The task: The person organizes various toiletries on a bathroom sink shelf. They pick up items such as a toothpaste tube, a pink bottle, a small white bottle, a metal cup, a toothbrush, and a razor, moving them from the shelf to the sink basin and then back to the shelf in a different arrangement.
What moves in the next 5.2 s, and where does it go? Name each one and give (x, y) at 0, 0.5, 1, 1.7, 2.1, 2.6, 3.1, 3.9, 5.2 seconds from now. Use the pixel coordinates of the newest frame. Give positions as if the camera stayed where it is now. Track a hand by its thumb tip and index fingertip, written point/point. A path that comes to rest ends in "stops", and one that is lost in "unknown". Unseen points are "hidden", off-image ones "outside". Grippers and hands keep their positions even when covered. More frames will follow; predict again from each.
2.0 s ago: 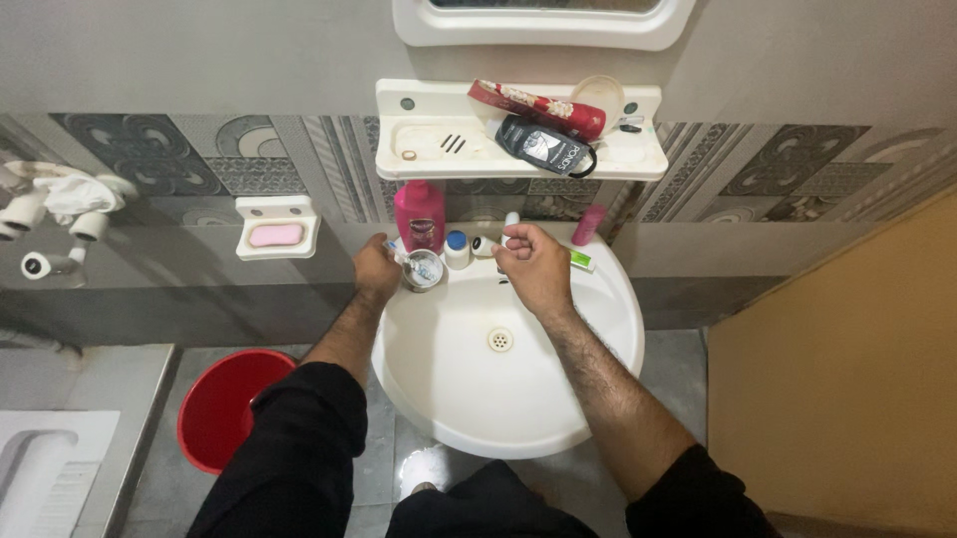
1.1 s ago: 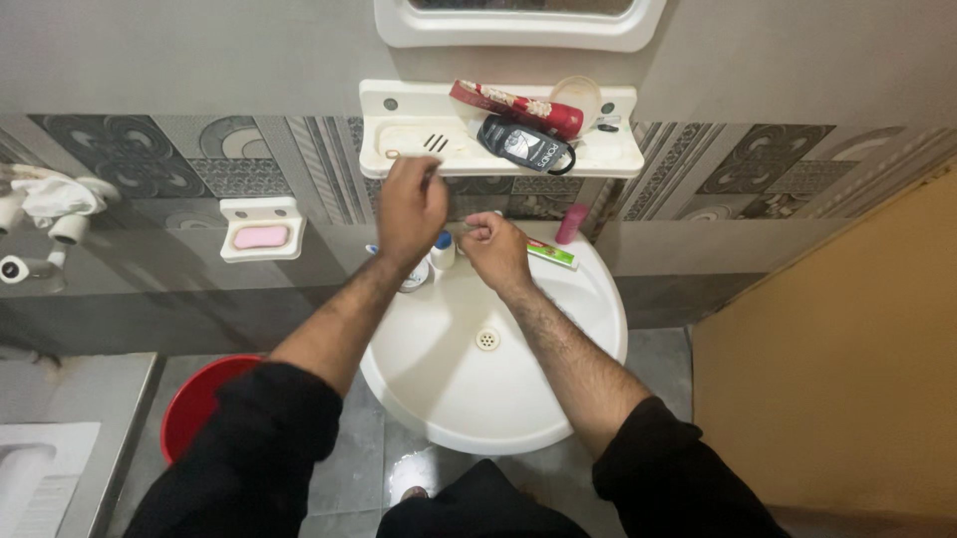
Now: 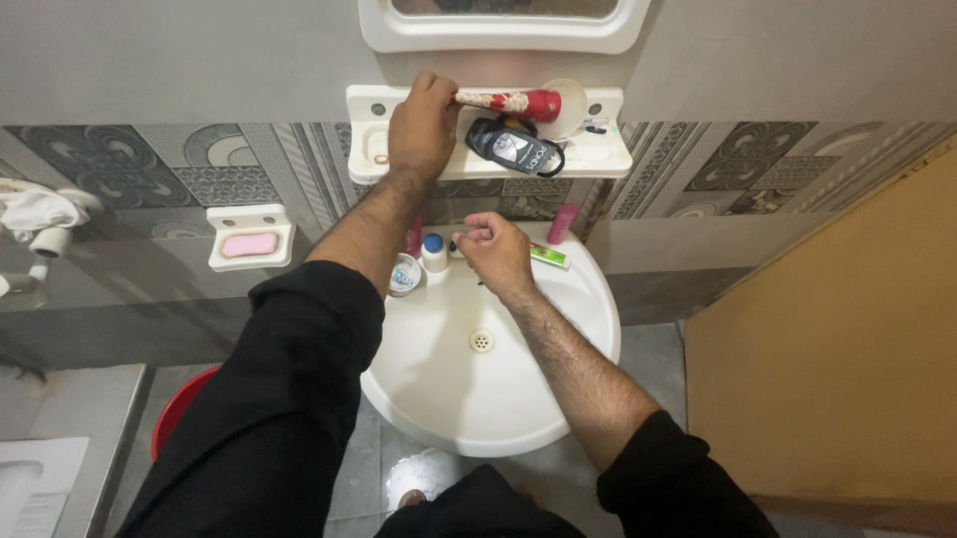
red floral tube: (508, 102) (491, 91) (454, 102) (377, 209) (398, 259) (420, 254) (402, 286) (510, 272) (582, 247)
left hand: (457, 102)/(455, 91) (443, 116)/(439, 101) (422, 136)/(406, 126) (344, 243)/(323, 231) (360, 286)/(347, 281) (390, 277)/(365, 256) (363, 304)/(341, 283) (481, 269)/(480, 271) (523, 235)/(535, 228)
right hand: (457, 237)/(469, 223) (457, 236)/(469, 222) (456, 232)/(469, 221) (450, 234)/(470, 222) (473, 231)/(480, 230) (481, 247)/(489, 242) (501, 253)/(511, 245) (537, 249)/(547, 239) (514, 223)/(521, 211)

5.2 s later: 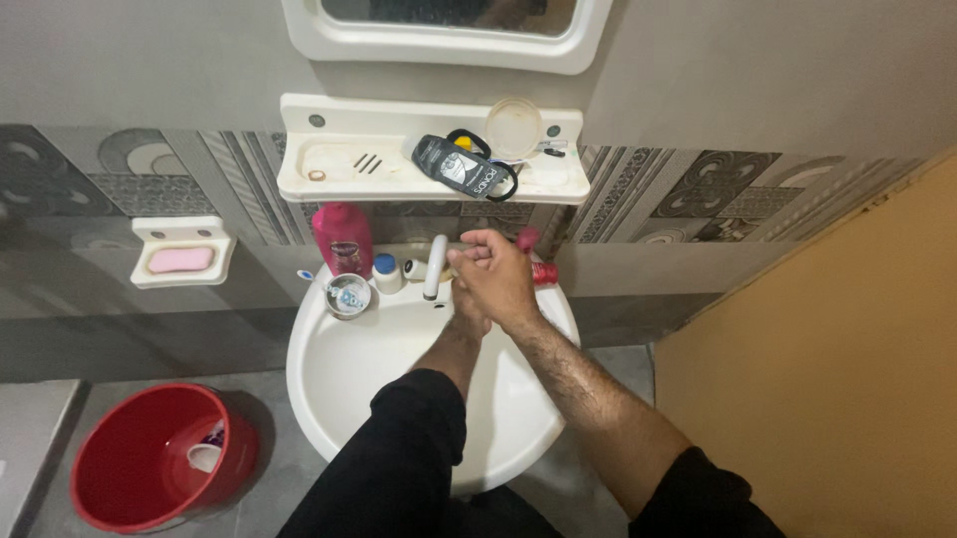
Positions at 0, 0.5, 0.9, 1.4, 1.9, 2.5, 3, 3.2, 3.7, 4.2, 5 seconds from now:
red floral tube: (538, 273) (550, 278) (552, 279) (487, 292) (489, 298) (491, 301) (482, 290) (485, 281) (472, 252) (465, 225) (487, 234)
left hand: (475, 261)/(489, 253) (480, 271)/(512, 260) (492, 268)/(516, 257) (496, 268)/(510, 263) (510, 271)/(520, 263) (532, 270)/(532, 256) (506, 317)/(495, 278) (496, 305)/(494, 277) (506, 266)/(502, 258) (497, 243)/(495, 241) (482, 247)/(475, 245)
right hand: (453, 255)/(464, 240) (460, 251)/(472, 236) (464, 249)/(477, 233) (471, 246)/(484, 232) (474, 249)/(489, 235) (478, 247)/(493, 232) (493, 247)/(505, 231) (497, 247)/(510, 231) (489, 240)/(502, 226) (488, 237)/(500, 225) (479, 238)/(490, 229)

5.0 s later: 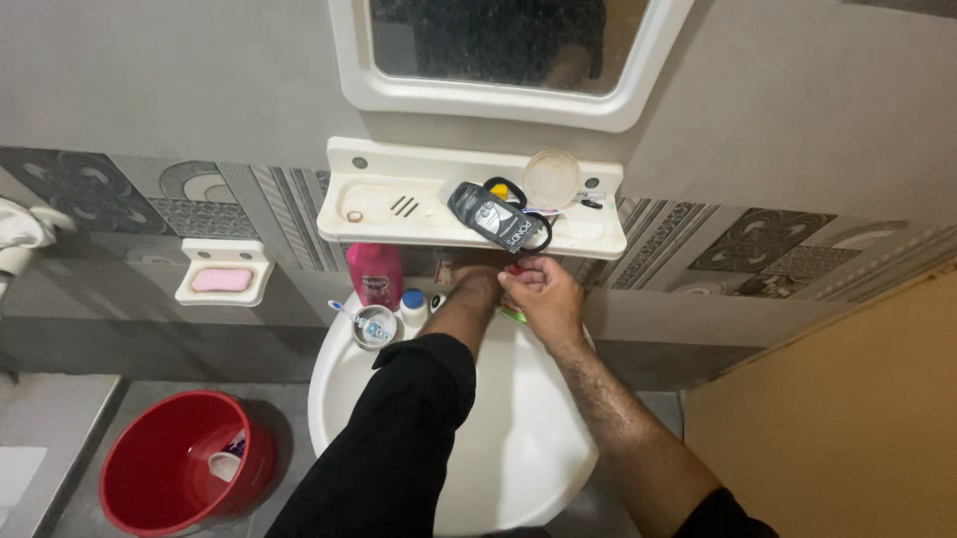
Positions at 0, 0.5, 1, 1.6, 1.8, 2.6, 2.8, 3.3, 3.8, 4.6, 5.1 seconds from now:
red floral tube: (511, 271) hidden hidden (498, 329) stops
black Pond's face wash tube: (493, 218) (493, 218) (487, 228) (485, 222) (481, 226) (471, 279) (470, 268) (474, 254) (483, 270) (476, 276) (468, 285)
thin black hair band: (532, 232) (532, 232) (532, 232) (532, 232) (532, 232) (532, 232) (532, 232) (532, 232) (532, 232) (523, 232) (453, 255)
left hand: (506, 279)/(500, 276) (501, 283)/(494, 281) (473, 258)/(484, 266) (450, 211)/(471, 228) (438, 206)/(453, 215) (445, 272)/(437, 255) (444, 256)/(435, 248) (452, 250)/(441, 247) (452, 269)/(451, 271) (515, 237)/(511, 263) (439, 266)/(435, 284)
right hand: (503, 276)/(515, 267) (499, 274)/(509, 267) (491, 246)/(490, 266) (507, 237)/(496, 248) (517, 246)/(506, 256) (508, 275)/(509, 275) (507, 267)/(509, 264) (495, 290)/(498, 281) (498, 305)/(502, 294) (519, 278)/(516, 275) (517, 276)/(514, 276)

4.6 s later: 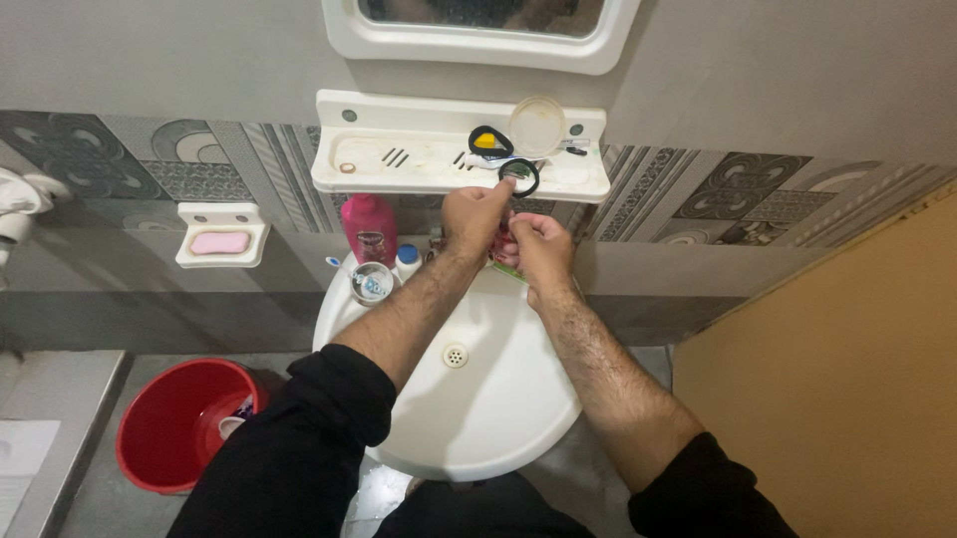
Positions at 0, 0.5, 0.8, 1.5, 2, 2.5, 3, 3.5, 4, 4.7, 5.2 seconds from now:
thin black hair band: (517, 176) (449, 202) (416, 218) hidden hidden hidden hidden hidden (412, 242) (412, 242) hidden
thick black hair band: (490, 142) (490, 142) (490, 142) (490, 142) (490, 142) (495, 143) (486, 122) (446, 199) (414, 235) (409, 254) (413, 252)
left hand: (510, 181)/(507, 208) (436, 213)/(433, 232) (412, 231)/(408, 244) (438, 222)/(440, 221) (472, 154)/(471, 145) (472, 152)/(483, 145) (487, 145)/(483, 143) (446, 237)/(443, 220) (397, 260)/(406, 254) (394, 275)/(398, 267) (412, 256)/(413, 253)
right hand: (515, 223)/(512, 221) (513, 221)/(510, 221) (502, 223)/(502, 221) (481, 225)/(482, 222) (475, 219)/(477, 216) (475, 218)/(478, 215) (476, 220)/(478, 216) (473, 220)/(476, 216) (475, 224)/(478, 221) (478, 227)/(481, 224) (469, 226)/(473, 222)

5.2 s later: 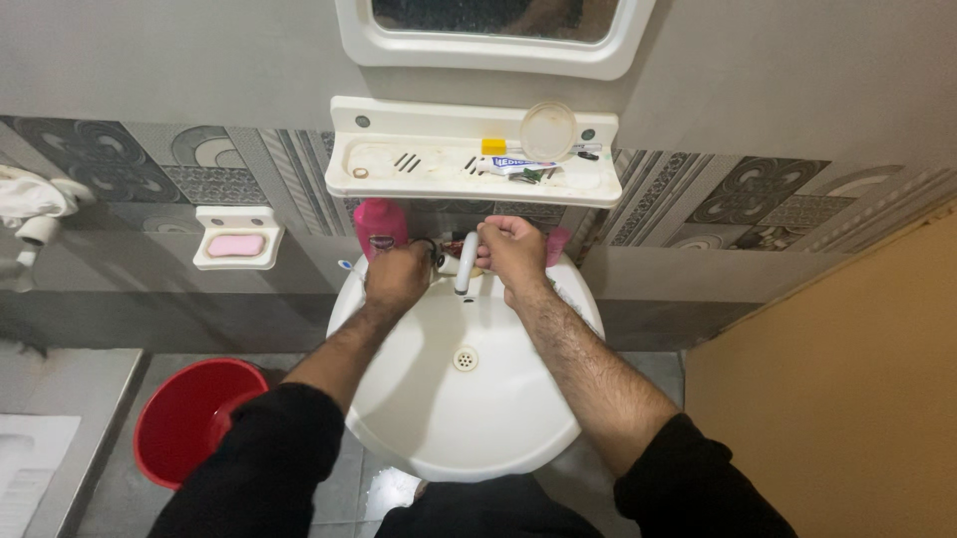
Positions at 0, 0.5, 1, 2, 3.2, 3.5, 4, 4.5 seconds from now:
small white and blue toothpaste tube: (514, 163) (514, 163) (527, 158) (461, 191) (457, 237) (431, 217) (436, 236) (420, 243)
left hand: (424, 257)/(426, 254) (514, 150)/(490, 139) (504, 152)/(486, 137) (445, 196)/(436, 184) (436, 229)/(428, 220) (418, 220)/(411, 221) (417, 239)/(419, 236) (420, 246)/(415, 234)
right hand: (482, 227)/(485, 223) (481, 228)/(480, 224) (478, 232)/(481, 232) (477, 237)/(475, 235) (494, 237)/(486, 248) (489, 247)/(486, 246) (481, 255)/(478, 250) (474, 254)/(472, 251)

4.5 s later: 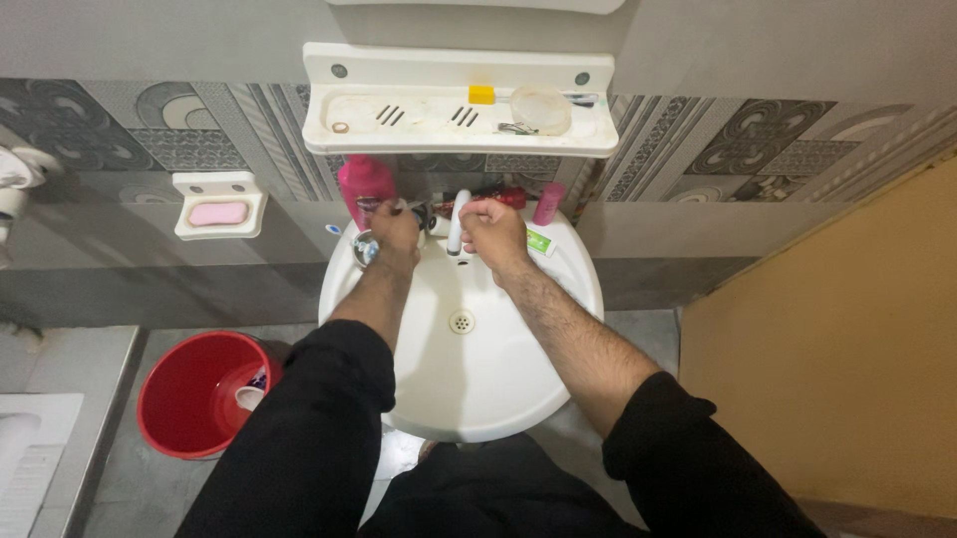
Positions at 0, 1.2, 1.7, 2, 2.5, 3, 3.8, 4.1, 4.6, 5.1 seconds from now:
round translucent plastic lid: (540, 111) (543, 113) (509, 101) (458, 139) (400, 222) (416, 212) (429, 206) (433, 207) (443, 209) hidden
left hand: (408, 212)/(402, 199) (500, 122)/(521, 113) (474, 134)/(488, 113) (424, 180)/(435, 152) (384, 257)/(384, 240) (400, 237)/(405, 229) (420, 221)/(420, 218) (464, 191)/(460, 181) (513, 130)/(516, 119) (493, 120)/(498, 118)
right hand: (464, 216)/(462, 213) (479, 210)/(474, 209) (473, 208)/(470, 209) (470, 208)/(466, 204) (466, 196)/(460, 204) (456, 210)/(449, 209) (466, 209)/(463, 210) stops

